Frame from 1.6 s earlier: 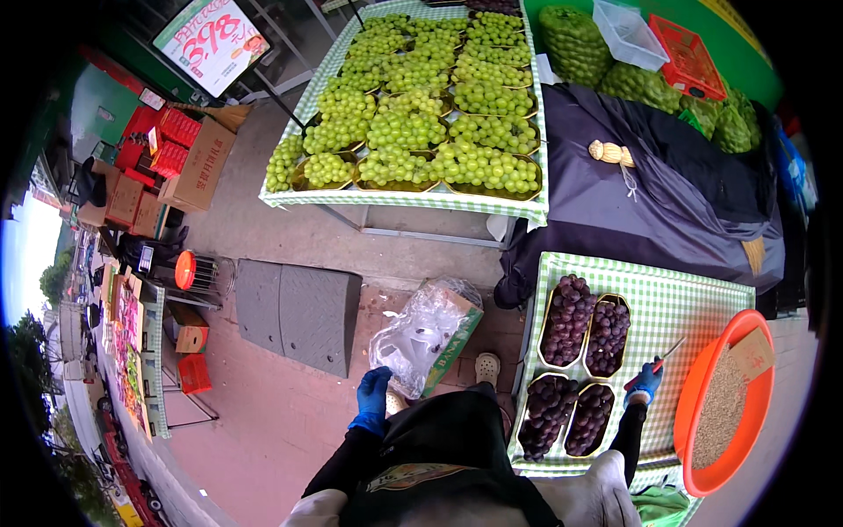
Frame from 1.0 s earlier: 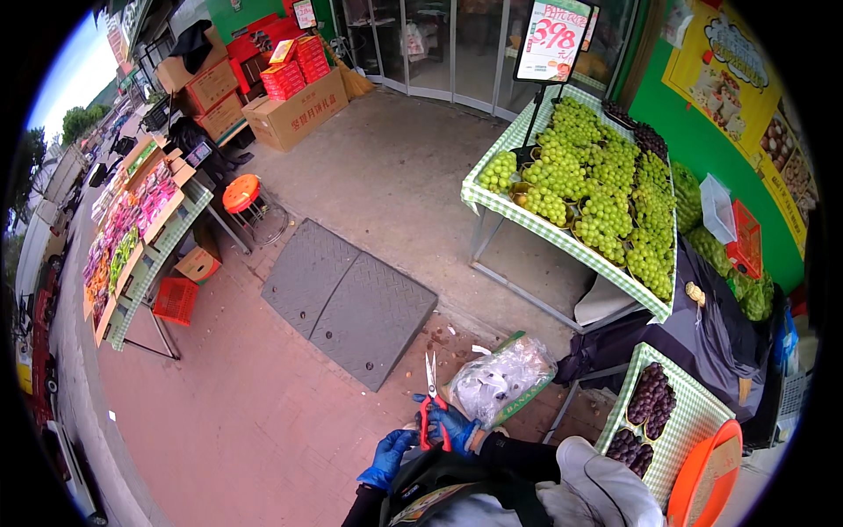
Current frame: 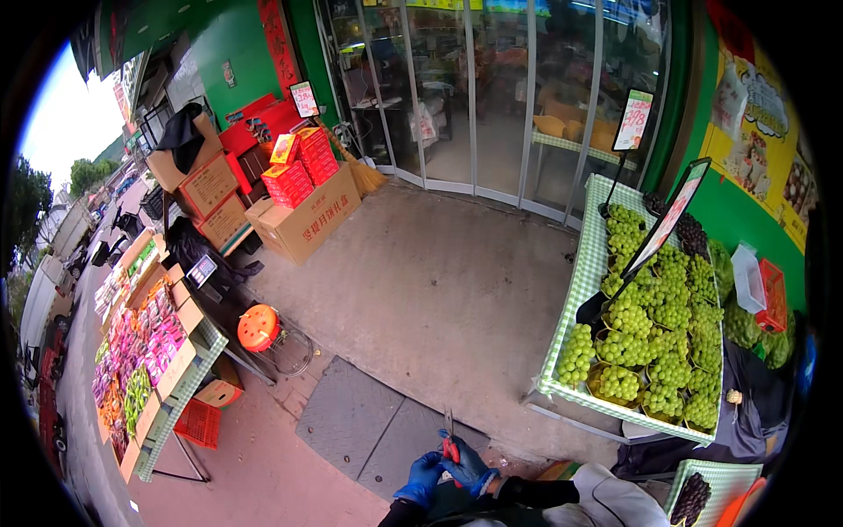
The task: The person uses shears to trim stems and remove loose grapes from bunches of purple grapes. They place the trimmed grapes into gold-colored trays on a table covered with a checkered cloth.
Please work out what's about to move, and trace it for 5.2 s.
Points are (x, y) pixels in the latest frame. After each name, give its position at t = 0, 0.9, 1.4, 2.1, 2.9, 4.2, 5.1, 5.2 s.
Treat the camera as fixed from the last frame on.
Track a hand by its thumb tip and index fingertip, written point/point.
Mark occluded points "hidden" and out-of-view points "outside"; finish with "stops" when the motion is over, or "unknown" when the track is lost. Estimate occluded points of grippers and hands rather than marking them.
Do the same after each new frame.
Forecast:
red-handled shears: (449, 440) (507, 248) (532, 205) (523, 149) (474, 96) hidden (506, 106) (506, 106)
clear plastic door curtain panel: (443, 99) (443, 99) (443, 99) (443, 99) (414, 56) (390, 47) hidden hidden
clear plastic door curtain panel: (501, 105) (501, 105) (501, 105) (501, 105) (513, 43) hidden hidden hidden
left hand: (445, 462)/(446, 454) (468, 270)/(466, 279) (495, 202)/(495, 212) (474, 129)/(474, 131) (440, 70)/(436, 65) (421, 43)/(415, 41) (451, 23)/(451, 24) (450, 22)/(451, 23)
right hand: (442, 461)/(444, 435) (492, 254)/(495, 248) (523, 208)/(523, 207) (522, 151)/(524, 151) (474, 97)/(474, 96) (524, 128)/(525, 130) (503, 106)/(505, 108) (502, 106)/(504, 109)

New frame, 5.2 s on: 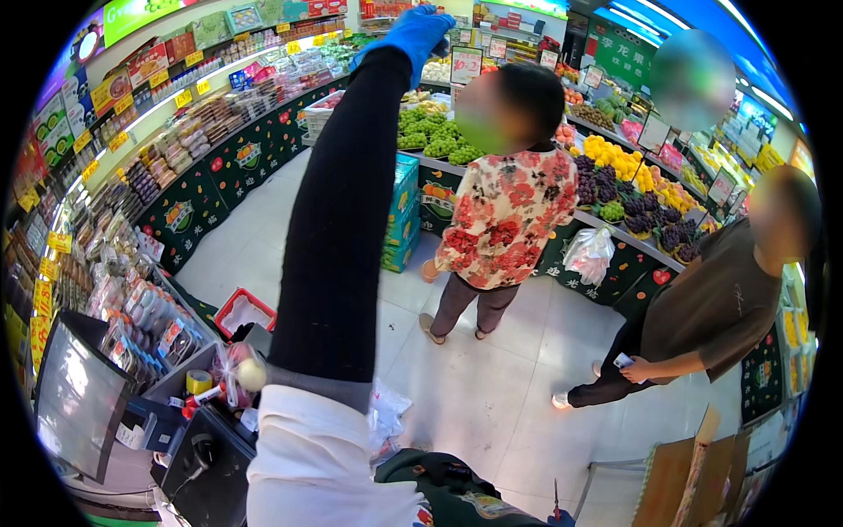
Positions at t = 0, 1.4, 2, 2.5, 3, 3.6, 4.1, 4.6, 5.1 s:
left hand: (452, 18)/(453, 25) (493, 524)/(492, 518) (595, 506)/(601, 489) unknown
right hand: (546, 515)/(549, 512) outside outside outside unknown

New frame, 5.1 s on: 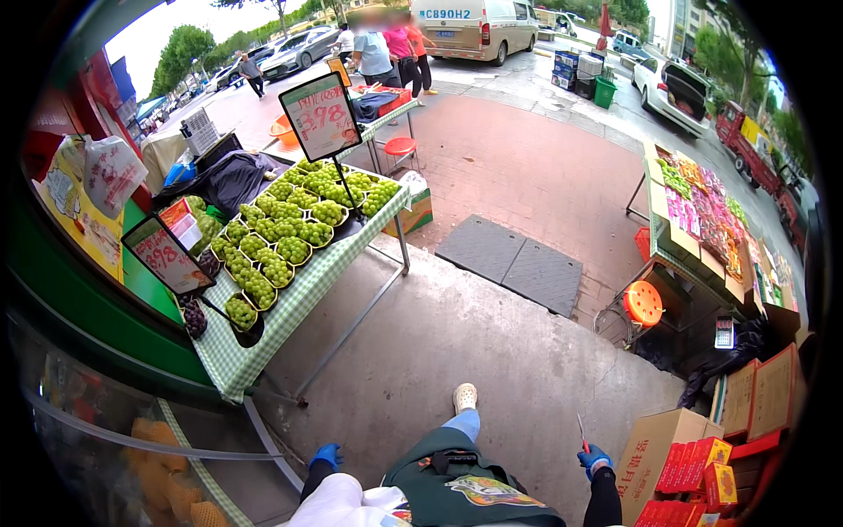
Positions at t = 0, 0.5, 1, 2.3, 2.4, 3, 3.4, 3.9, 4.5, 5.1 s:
red-handled shears: (584, 441) (597, 363) (562, 229) (458, 147) (460, 148) (475, 160) (439, 165) (474, 180) (489, 215) (517, 268)
left hand: (335, 444)/(336, 446) (426, 302)/(426, 308) (441, 309)/(441, 312) (434, 213)/(431, 222) (431, 208)/(426, 217) (432, 218)/(431, 224) (446, 234)/(449, 240) (419, 231)/(422, 238) (413, 254)/(415, 262) (387, 309)/(385, 318)
right hand: (578, 455)/(583, 449) (600, 376)/(601, 374) (569, 234)/(569, 234) (467, 149)/(463, 149) (466, 150)/(462, 151) (483, 159)/(480, 161) (447, 163)/(446, 166) (481, 180)/(482, 184) (496, 220)/(497, 224) (521, 277)/(524, 282)

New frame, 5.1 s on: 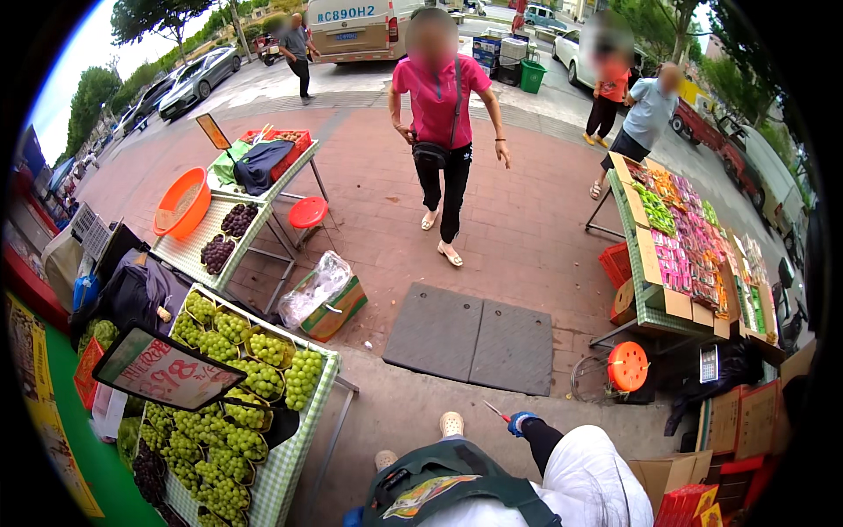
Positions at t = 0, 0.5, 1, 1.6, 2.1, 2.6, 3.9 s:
red-handled shears: (502, 415) (426, 460) (460, 466) (440, 518) outside outside outside
left hand: (366, 504)/(366, 509) outside outside outside outside/(198, 526) (184, 526)/(191, 525) (191, 510)/(196, 506)
right hand: (509, 429)/(513, 430) (436, 480)/(437, 468) (465, 481)/(461, 473) outside/(443, 525) outside outside outside

